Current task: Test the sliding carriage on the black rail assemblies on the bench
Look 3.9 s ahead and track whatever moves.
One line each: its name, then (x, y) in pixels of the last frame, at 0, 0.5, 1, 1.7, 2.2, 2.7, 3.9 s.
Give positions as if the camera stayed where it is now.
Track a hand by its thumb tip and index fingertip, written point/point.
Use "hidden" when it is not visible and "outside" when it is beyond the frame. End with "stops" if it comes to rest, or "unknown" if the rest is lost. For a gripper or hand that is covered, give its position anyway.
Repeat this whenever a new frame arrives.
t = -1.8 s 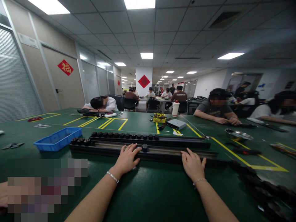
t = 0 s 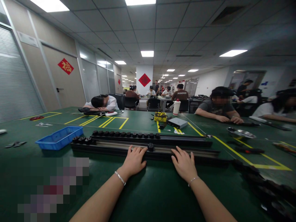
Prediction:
black wheeled sliding carriage: (151, 147) (151, 147) (152, 147) (155, 147) (156, 147) (158, 148) (161, 148)
right hand: (173, 156)/(172, 151) (171, 159)/(169, 151) (167, 161)/(164, 150) (163, 162)/(159, 150) (166, 161)/(159, 151) (168, 159)/(162, 151) (171, 159)/(164, 151)

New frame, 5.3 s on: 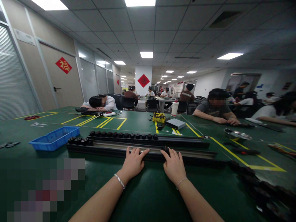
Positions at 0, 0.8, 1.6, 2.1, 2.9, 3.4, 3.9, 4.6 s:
black wheeled sliding carriage: (166, 149) (167, 150) (171, 149) (172, 149) (176, 150) (179, 150) (184, 151) (187, 151)
right hand: (168, 162)/(162, 151) (169, 161)/(163, 152) (171, 160)/(166, 152) (170, 159)/(166, 152) (173, 159)/(170, 153) (176, 158)/(173, 152) (180, 157)/(178, 153) (185, 157)/(182, 153)

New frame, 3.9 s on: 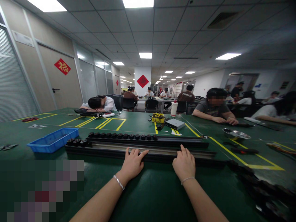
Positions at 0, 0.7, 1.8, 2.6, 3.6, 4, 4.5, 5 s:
black wheeled sliding carriage: (183, 151) (186, 151) (189, 151) (193, 151) (196, 153) (202, 155) (209, 156) (215, 156)
right hand: (179, 157)/(177, 153) (184, 157)/(182, 153) (184, 153)/(183, 154) (186, 154)/(187, 155) (189, 154)/(189, 152) (194, 154)/(194, 152) (201, 154)/(202, 152) (207, 154)/(208, 152)

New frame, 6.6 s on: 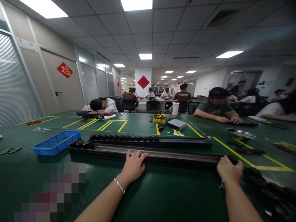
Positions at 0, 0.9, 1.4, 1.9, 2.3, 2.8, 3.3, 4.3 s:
black wheeled sliding carriage: (233, 160) (249, 171) (260, 179) hidden hidden hidden hidden hidden
black wheeled sliding carriage: (87, 146) (87, 146) (87, 146) (87, 146) (87, 146) (87, 146) (92, 146) (95, 146)
left hand: (143, 164)/(148, 154) (142, 159)/(148, 155) (142, 159)/(147, 153) (142, 157)/(142, 151) (129, 148)/(128, 143) (102, 146)/(93, 143) (98, 146)/(88, 143) (100, 147)/(92, 144)

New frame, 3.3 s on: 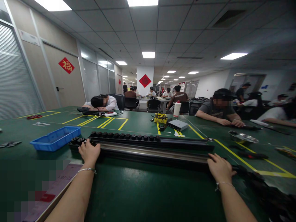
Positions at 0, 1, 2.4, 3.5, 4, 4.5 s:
black wheeled sliding carriage: (92, 143) (96, 144) (101, 144) (102, 145) (104, 145) (105, 145)
left hand: (98, 143)/(88, 140) (100, 145)/(92, 141) (104, 145)/(101, 143) (105, 144)/(103, 144) (106, 144)/(105, 144) (105, 145)/(107, 142)

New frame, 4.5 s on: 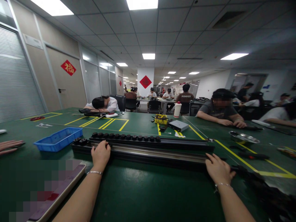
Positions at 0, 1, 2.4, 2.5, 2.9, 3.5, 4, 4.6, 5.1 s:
black wheeled sliding carriage: (106, 146) (109, 145) (111, 145) (111, 145) (112, 146) (112, 146) (114, 146) stops
left hand: (107, 145)/(108, 143) (110, 145)/(110, 140) (114, 146)/(112, 143) (115, 146)/(112, 143) (116, 146)/(113, 143) (116, 147)/(113, 142) (116, 147)/(113, 142) stops

